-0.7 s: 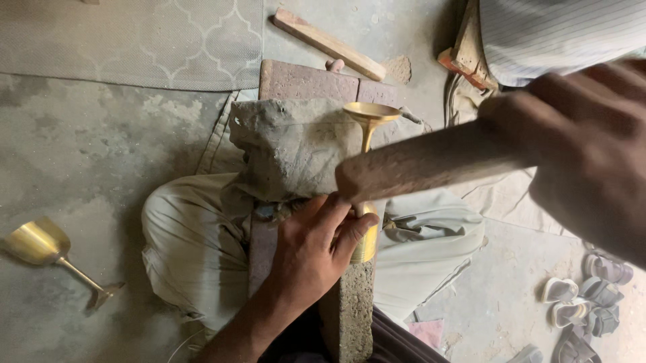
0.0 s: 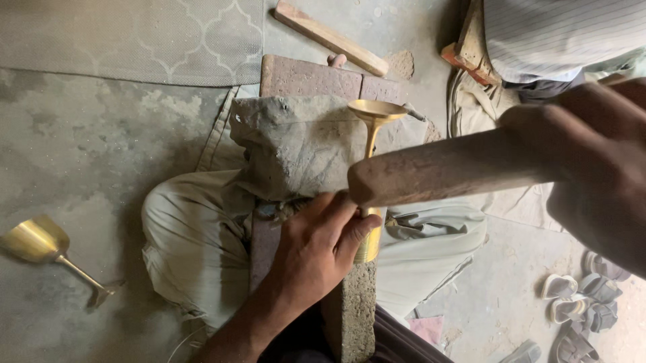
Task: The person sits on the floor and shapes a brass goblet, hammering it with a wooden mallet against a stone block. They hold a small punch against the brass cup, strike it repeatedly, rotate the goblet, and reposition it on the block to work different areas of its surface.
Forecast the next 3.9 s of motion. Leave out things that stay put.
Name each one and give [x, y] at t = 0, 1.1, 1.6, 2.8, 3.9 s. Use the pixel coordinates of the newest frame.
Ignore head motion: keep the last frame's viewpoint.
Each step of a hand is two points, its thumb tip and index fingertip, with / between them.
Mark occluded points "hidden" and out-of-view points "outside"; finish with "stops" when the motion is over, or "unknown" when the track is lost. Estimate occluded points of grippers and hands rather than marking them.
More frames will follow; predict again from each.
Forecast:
wooden mallet stick: [469, 161] [515, 108] [470, 156] [464, 157] [453, 161]
right hand: [562, 142]/[531, 109] [523, 133]/[499, 126] [526, 140]/[513, 119] [532, 147]/[515, 128] [514, 138]/[500, 115]

